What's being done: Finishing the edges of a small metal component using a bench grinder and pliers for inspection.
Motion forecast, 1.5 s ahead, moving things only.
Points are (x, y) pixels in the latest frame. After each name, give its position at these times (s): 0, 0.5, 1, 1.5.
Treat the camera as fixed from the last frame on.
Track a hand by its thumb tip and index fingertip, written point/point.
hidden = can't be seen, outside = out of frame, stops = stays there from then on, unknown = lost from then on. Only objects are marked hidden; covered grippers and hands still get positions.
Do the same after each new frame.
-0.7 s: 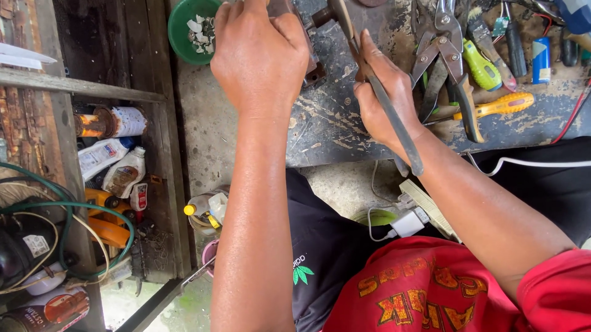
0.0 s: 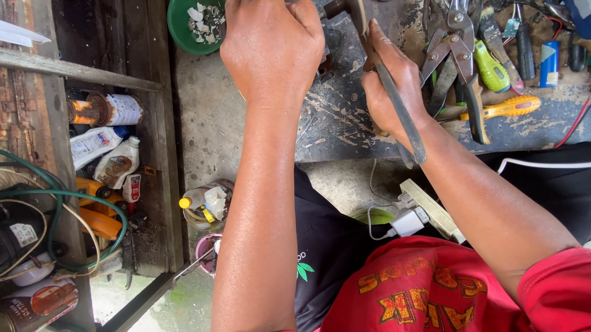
long-handled metal pliers: (380, 70) (377, 58) (379, 70) (379, 77)
right hand: (362, 72)/(377, 27) (363, 58)/(371, 15) (367, 68)/(376, 15) (362, 74)/(378, 33)

